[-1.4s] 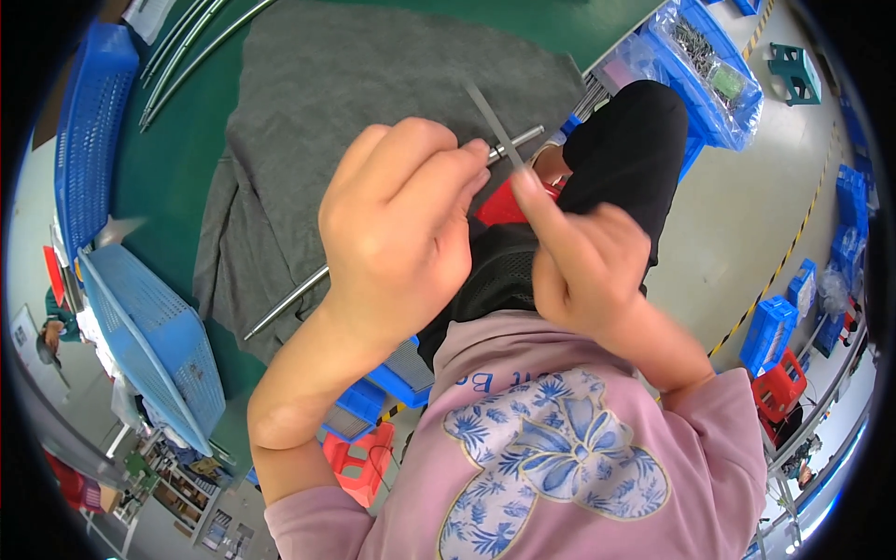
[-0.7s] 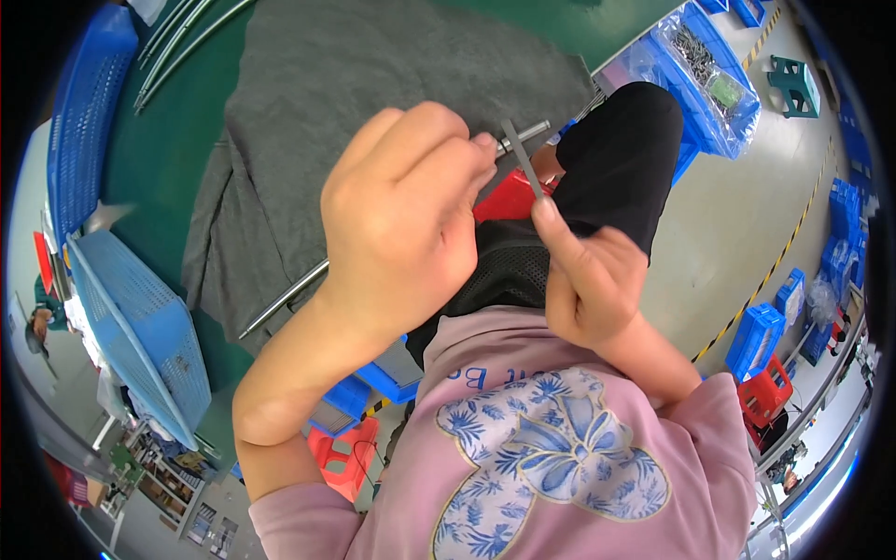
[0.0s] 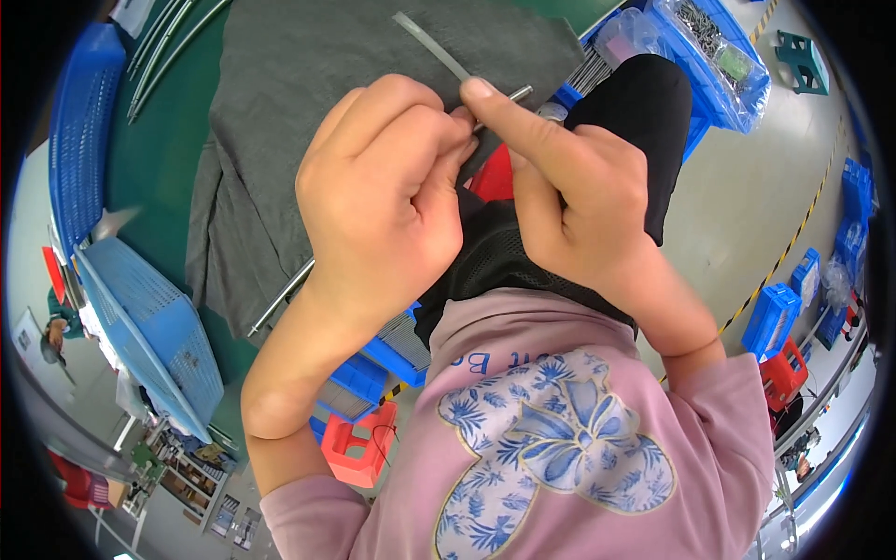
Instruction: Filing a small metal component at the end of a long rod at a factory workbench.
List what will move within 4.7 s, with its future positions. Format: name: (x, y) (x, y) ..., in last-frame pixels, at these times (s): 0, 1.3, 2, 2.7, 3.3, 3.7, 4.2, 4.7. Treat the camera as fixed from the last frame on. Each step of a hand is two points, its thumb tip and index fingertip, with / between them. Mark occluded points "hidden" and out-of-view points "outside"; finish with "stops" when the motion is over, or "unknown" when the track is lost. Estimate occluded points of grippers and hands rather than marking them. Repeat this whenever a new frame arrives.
flat metal hand file: (448, 62) (473, 90) (517, 167) (560, 179) (534, 19) (568, 17) (523, 130) (510, 120)
long steel rod with collar: (378, 204) (378, 203) (378, 197) (380, 203) (389, 215) stops
left hand: (458, 145)/(458, 143) (456, 144)/(448, 149) (452, 145)/(444, 145) (457, 154)/(451, 152) (463, 166)/(458, 166) (472, 170)/(461, 178) (478, 166)/(462, 176) (477, 168)/(469, 171)
right hand: (543, 163)/(491, 114) (544, 187)/(491, 128) (566, 239)/(537, 194) (579, 252)/(564, 205) (531, 121)/(540, 55) (532, 117)/(559, 41) (551, 217)/(524, 159) (550, 213)/(516, 151)

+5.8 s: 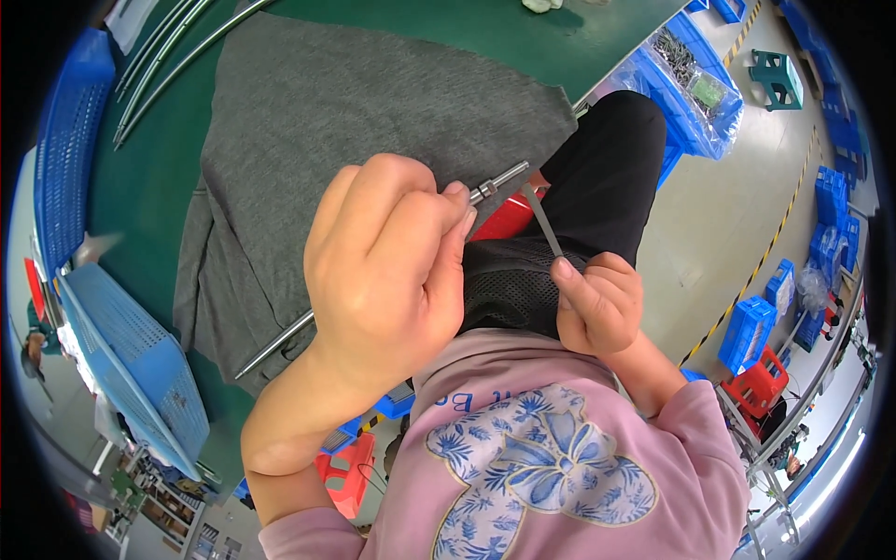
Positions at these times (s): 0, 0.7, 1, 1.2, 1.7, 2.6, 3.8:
flat metal hand file: (547, 228) (560, 198) (564, 177) (524, 189) (529, 87) (545, 93) (487, 116)
long steel rod with collar: (378, 263) (373, 261) (193, 288) (107, 305) (318, 165) (355, 233) (361, 219)
left hand: (454, 210)/(450, 217) (449, 207)/(448, 204) (285, 201)/(280, 177) unknown
right hand: (563, 289)/(546, 258) (563, 265)/(555, 232) (564, 247)/(566, 212) (533, 259)/(527, 237) (542, 169)/(534, 125) (561, 180)/(552, 127) (538, 232)/(509, 163)

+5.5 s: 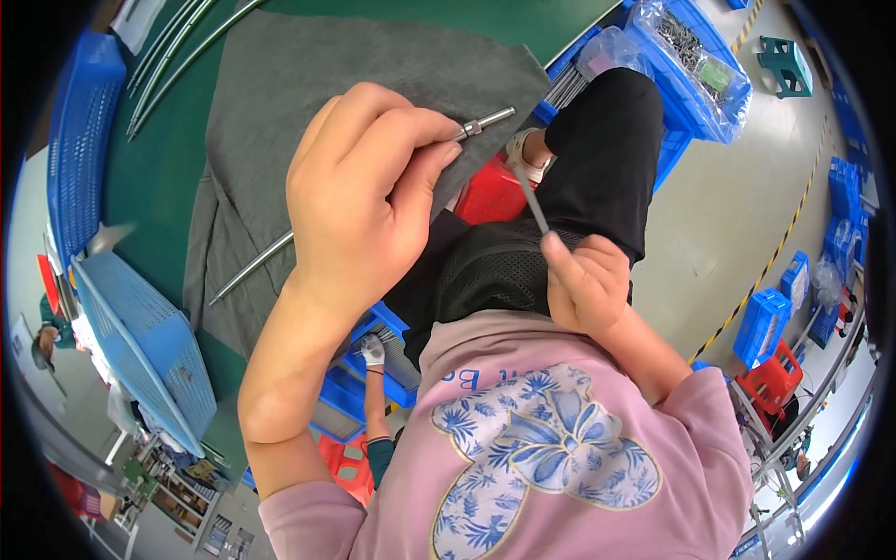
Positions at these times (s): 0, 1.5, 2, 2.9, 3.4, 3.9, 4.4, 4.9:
flat metal hand file: (535, 207) (507, 149) (463, 66) (469, 90) (459, 76) (513, 199) (520, 223) (522, 216)
right hand: (556, 260)/(540, 233) (536, 240)/(503, 184) (513, 179)/(479, 120) (523, 201)/(476, 134) (521, 185)/(479, 114) (555, 270)/(526, 231) (557, 280)/(534, 244) (551, 268)/(535, 239)

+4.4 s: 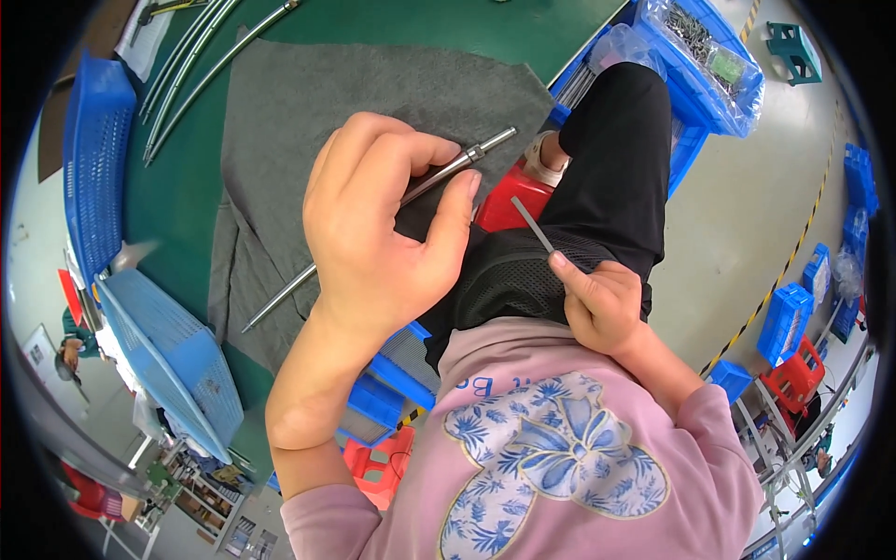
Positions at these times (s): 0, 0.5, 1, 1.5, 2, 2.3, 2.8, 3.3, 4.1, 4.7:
flat metal hand file: (536, 231) (539, 225) (572, 215) (521, 188) (467, 118) (463, 120) (516, 172) (482, 145) (463, 94) (467, 107)
long steel rod with collar: (374, 221) (373, 219) (358, 203) (370, 218) (373, 218) stops
left hand: (455, 182)/(443, 167) (450, 178)/(445, 165) (438, 154)/(437, 135) (460, 172)/(457, 158) (462, 169)/(458, 162) (461, 167)/(459, 168) (473, 170)/(464, 170) (465, 172)/(455, 176) (459, 168)/(448, 168) (459, 172)/(450, 169)
right hand: (575, 287)/(551, 253) (568, 275)/(551, 248) (584, 271)/(575, 238) (555, 259)/(534, 221) (544, 218)/(497, 150) (555, 213)/(502, 156) (576, 250)/(538, 203) (553, 229)/(511, 173) (514, 173)/(476, 135) (516, 185)/(486, 153)

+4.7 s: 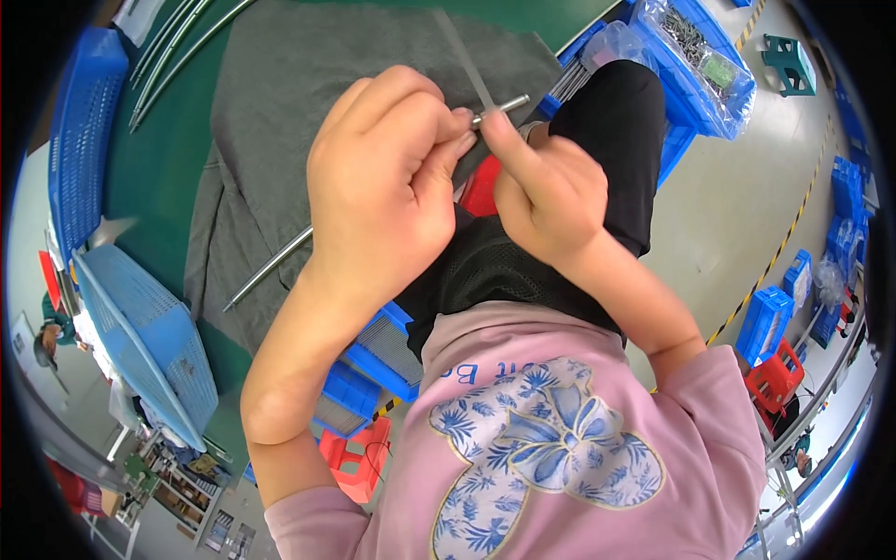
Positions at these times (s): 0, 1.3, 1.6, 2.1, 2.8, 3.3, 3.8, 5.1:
flat metal hand file: (472, 74) (496, 117) (484, 100) (503, 140) (552, 189) (613, 98) outside outside
long steel rod with collar: (368, 189) (372, 191) (369, 191) (371, 190) (369, 189) (375, 189) (323, 206) (448, 234)
white cotton glove: hidden hidden hidden hidden hidden hidden outside (613, 142)
left hand: (456, 142)/(449, 136) (455, 129)/(447, 133) (458, 145)/(452, 143) (460, 138)/(446, 137) (445, 150)/(447, 131) (448, 144)/(451, 128) (423, 117)/(404, 104) (576, 158)/(568, 157)
right hand: (509, 163)/(484, 125) (516, 177)/(499, 142) (508, 164)/(487, 128) (539, 208)/(508, 172) (576, 254)/(558, 214) (587, 180)/(593, 127) outside (573, 138)/(587, 132)

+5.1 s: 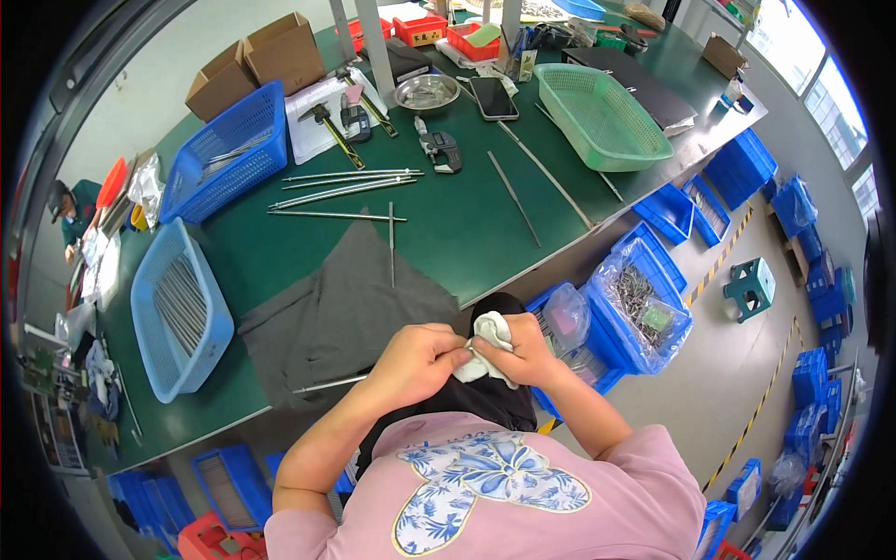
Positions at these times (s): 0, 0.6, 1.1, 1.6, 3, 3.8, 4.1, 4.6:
long steel rod with collar: (392, 371) (294, 373) (279, 391) (236, 453) hidden (317, 400) (320, 383) (192, 305)
white cotton glove: (486, 350) (304, 350) (288, 371) (251, 402) (275, 430) (382, 361) (394, 329) (385, 304)
left hand: (466, 356)/(466, 356) (296, 388)/(291, 397) (279, 394)/(286, 414) (213, 440)/(221, 430) (251, 477)/(250, 454) (371, 379)/(367, 365) (375, 351)/(372, 336) (92, 268)/(106, 217)
right hand: (469, 346)/(482, 347) (487, 111)/(527, 102) (483, 110)/(515, 92) (619, 264)/(608, 262) (428, 455)/(399, 431) (380, 356)/(375, 340) (386, 315)/(386, 326) (380, 312)/(364, 290)

